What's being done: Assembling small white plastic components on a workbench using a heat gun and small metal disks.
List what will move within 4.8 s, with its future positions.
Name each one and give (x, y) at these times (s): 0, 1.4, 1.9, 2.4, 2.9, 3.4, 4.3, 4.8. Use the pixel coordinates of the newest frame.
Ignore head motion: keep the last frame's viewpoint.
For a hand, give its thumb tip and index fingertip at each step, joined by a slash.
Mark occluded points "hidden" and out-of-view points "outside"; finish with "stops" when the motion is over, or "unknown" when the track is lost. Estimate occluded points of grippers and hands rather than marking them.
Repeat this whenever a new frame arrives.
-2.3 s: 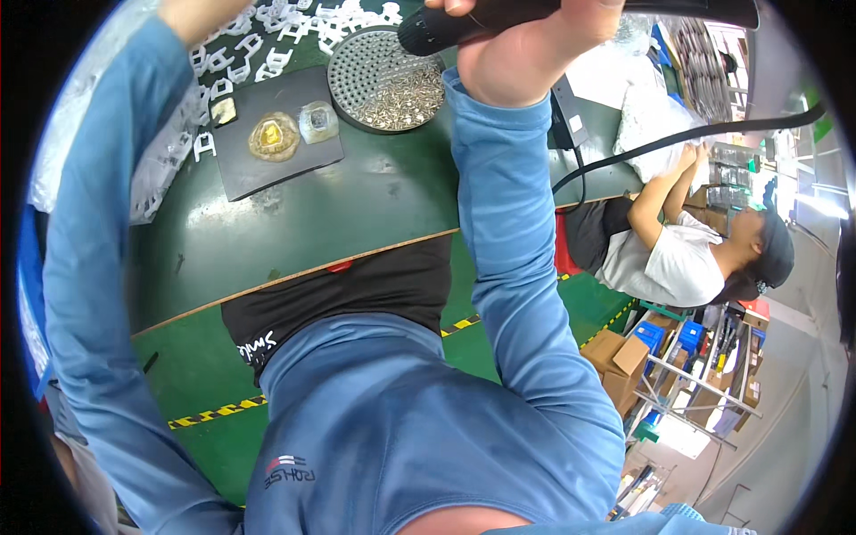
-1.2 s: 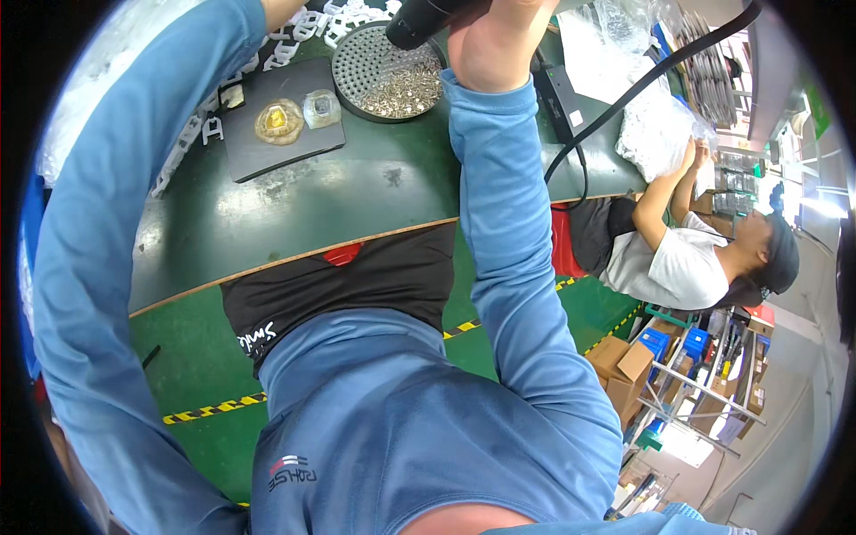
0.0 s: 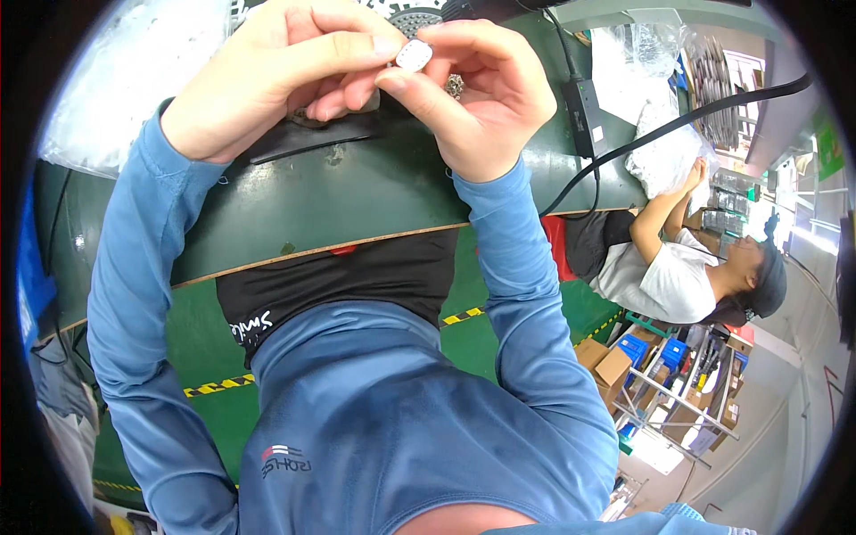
black electric screwdriver: (479, 7) (479, 7) (479, 7) (479, 7) (479, 7) (479, 7) (478, 20) (489, 40)
small white plastic cap: (413, 55) (365, 85) (364, 85) (363, 87) hidden hidden hidden hidden
white plastic bracket: hidden hidden hidden (413, 44) (375, 81) (369, 82) stops
left hand: (381, 46)/(391, 66) (337, 5)/outside (340, 10)/(326, 5) (391, 22)/(393, 25) outside outside outside/(350, 3) (363, 1)/(355, 12)
right hand: (380, 80)/(415, 27) (348, 109)/(372, 81) (364, 83)/(377, 67) (375, 74)/(403, 15) (370, 101)/(368, 65) (363, 109)/(366, 70) outside outside

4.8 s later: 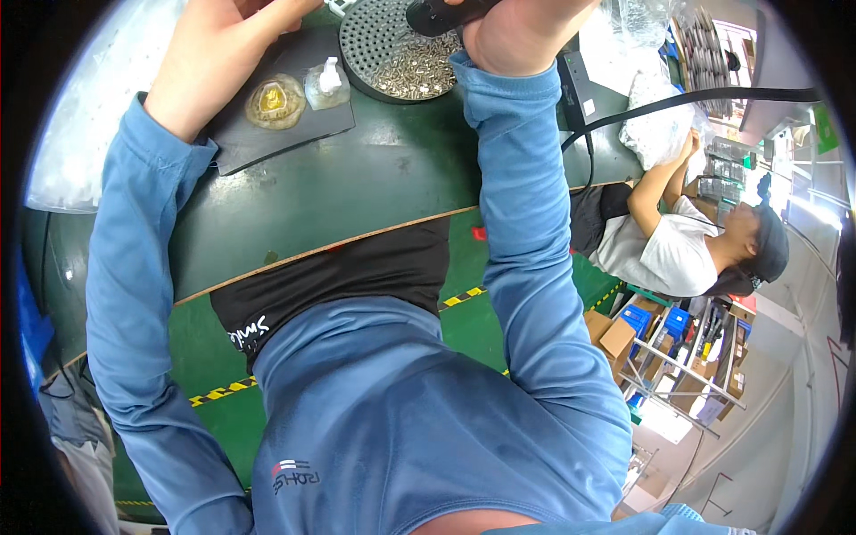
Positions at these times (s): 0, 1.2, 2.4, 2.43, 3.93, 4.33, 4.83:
black electric screwdriver: (448, 13) (424, 35) (478, 23) (479, 21) (381, 35) (372, 35) outside
white plastic bracket: (329, 76) (315, 77) (322, 75) (323, 75) (316, 77) (311, 77) (324, 73)
left hand: outside/(304, 5) (303, 95)/(294, 62) (319, 95)/(308, 65) (316, 95)/(307, 65) (313, 96)/(296, 70) (315, 95)/(295, 68) (327, 92)/(312, 63)

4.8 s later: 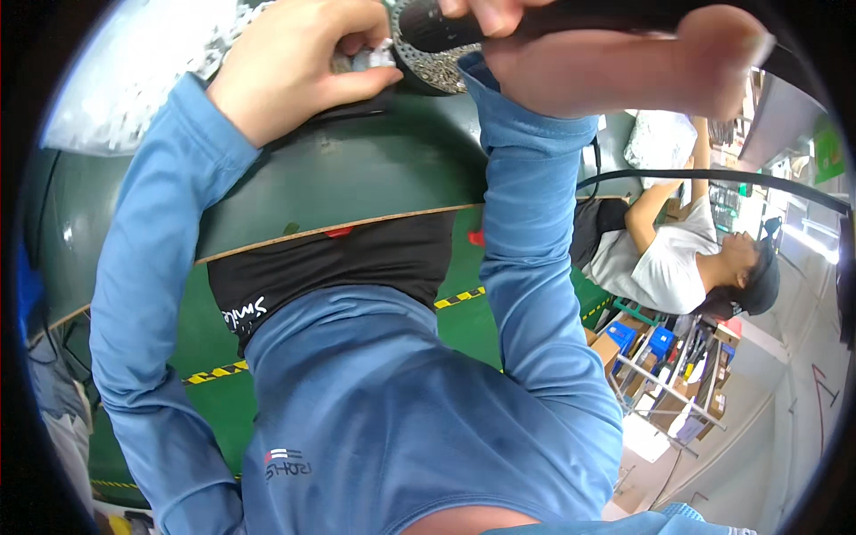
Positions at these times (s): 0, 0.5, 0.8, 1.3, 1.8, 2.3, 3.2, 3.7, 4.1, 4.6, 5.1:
black electric screwdriver: (582, 16) outside outside outside outside (622, 7) outside (526, 0) stops
small white plastic cap: hidden hidden hidden hidden hidden hidden hidden hidden (392, 58) (377, 59) (374, 63)
left hand: (380, 74)/(371, 42) (387, 75)/(376, 42) (399, 68)/(397, 35) (396, 75)/(393, 42) (391, 67)/(372, 41) unknown

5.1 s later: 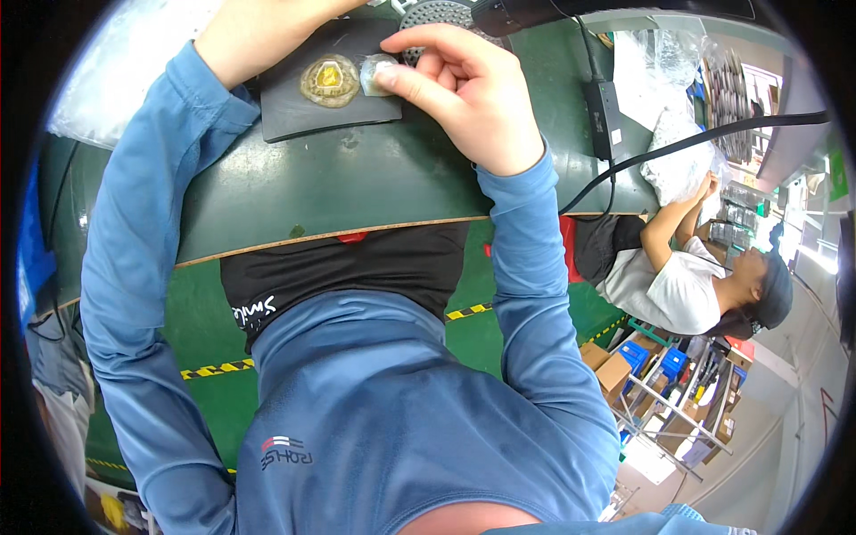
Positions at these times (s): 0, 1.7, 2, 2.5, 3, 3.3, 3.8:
white plastic bracket: hidden (447, 37) (435, 60) (390, 67) stops
left hand: outside (447, 42)/(447, 59) (412, 42)/(408, 62) outside outside outside outside
right hand: (375, 87)/(390, 57) (418, 58)/(452, 34) (396, 86)/(424, 28) (389, 91)/(391, 55) (380, 98)/(391, 63) stops

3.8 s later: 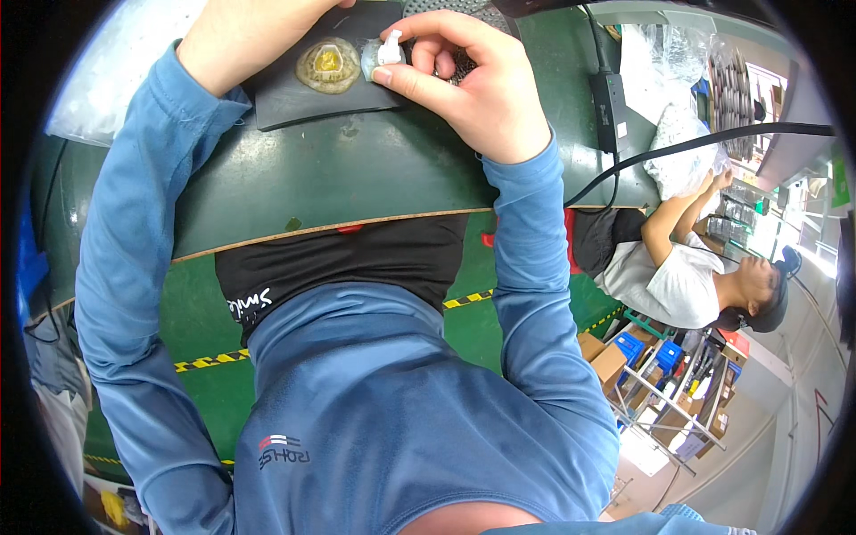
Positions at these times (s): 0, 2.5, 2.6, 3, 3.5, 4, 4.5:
black electric screwdriver: (538, 4) hidden hidden (557, 12) (526, 16) (568, 38) (574, 34)
left hand: outside (369, 70)/(370, 30) (372, 70)/(375, 33) (380, 76)/(379, 37) (383, 77)/(384, 36) (370, 74)/(377, 36) (366, 66)/(375, 25)

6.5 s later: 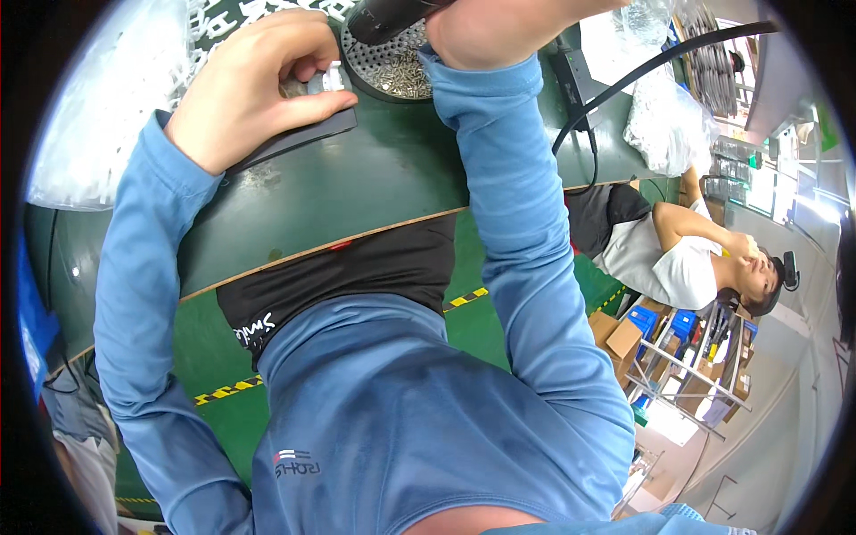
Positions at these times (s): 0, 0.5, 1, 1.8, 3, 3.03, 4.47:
black electric screwdriver: (395, 15) (384, 19) outside outside outside outside (647, 2)
white plastic bracket: (332, 76) (329, 77) (336, 77) (351, 77) (338, 81) (334, 82) hidden
left hand: (331, 98)/(313, 65) (332, 102)/(312, 67) (338, 97)/(315, 64) (350, 100)/(331, 67) (345, 98)/(317, 71) (347, 98)/(320, 70) unknown

